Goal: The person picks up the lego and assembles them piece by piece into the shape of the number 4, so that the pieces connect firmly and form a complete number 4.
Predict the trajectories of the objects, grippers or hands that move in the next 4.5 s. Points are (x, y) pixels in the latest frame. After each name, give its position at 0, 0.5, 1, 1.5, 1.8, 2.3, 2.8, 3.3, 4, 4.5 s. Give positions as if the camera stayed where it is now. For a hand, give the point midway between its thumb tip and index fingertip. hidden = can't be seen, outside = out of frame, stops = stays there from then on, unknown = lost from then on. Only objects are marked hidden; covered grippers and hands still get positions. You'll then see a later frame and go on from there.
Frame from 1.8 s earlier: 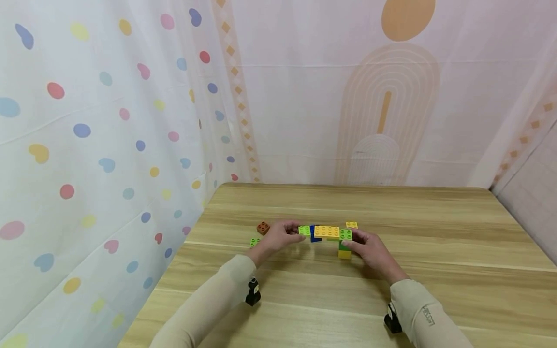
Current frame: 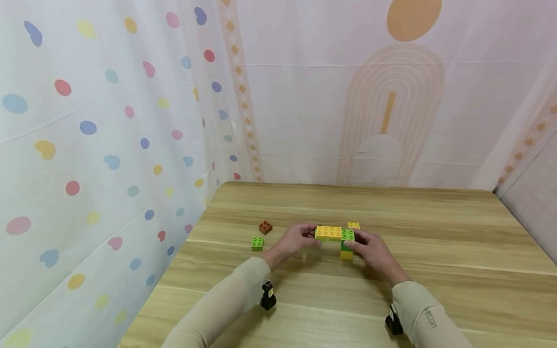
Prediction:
left hand: (308, 235) (310, 235) (310, 234) (312, 227) (312, 226) (313, 225) (313, 226) (313, 226) (315, 227) (319, 232)

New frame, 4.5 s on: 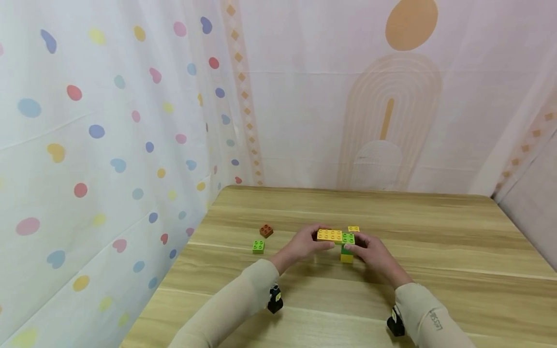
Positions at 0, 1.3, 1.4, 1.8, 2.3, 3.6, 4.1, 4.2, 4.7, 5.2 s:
flat red square brick: hidden (364, 255) (364, 255) (364, 254) (364, 257) (367, 244) (365, 234) (363, 233) (354, 234) (350, 236)
right hand: (331, 238) (356, 247) (355, 247) (350, 249) (351, 254) (352, 245) (349, 235) (348, 233) (339, 233) (335, 235)

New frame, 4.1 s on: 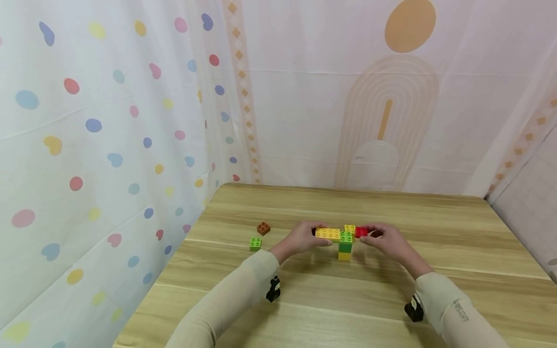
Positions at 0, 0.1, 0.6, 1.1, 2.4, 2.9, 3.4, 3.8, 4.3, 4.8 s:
flat red square brick: (361, 232) (359, 231) (350, 232) (347, 234) stops
right hand: (345, 233) (344, 232) (336, 231) (332, 233) stops

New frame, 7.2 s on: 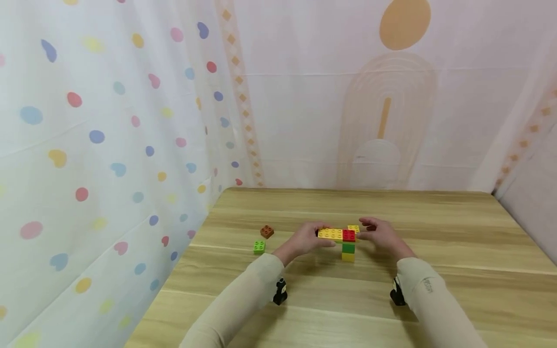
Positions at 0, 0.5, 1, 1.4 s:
tall yellow square brick: (354, 229) (355, 231) (365, 226) (365, 218)

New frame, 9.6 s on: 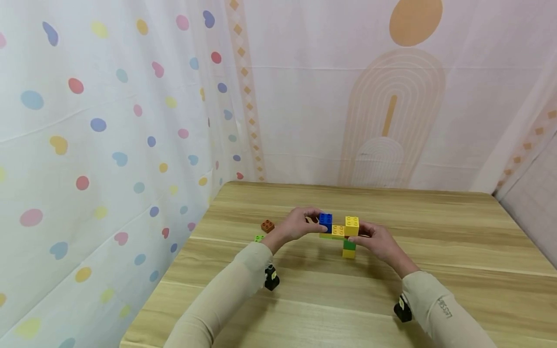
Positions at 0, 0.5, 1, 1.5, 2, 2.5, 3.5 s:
left hand: (314, 222) (314, 222) (315, 223) (315, 224) (315, 224) (307, 210) (272, 201)

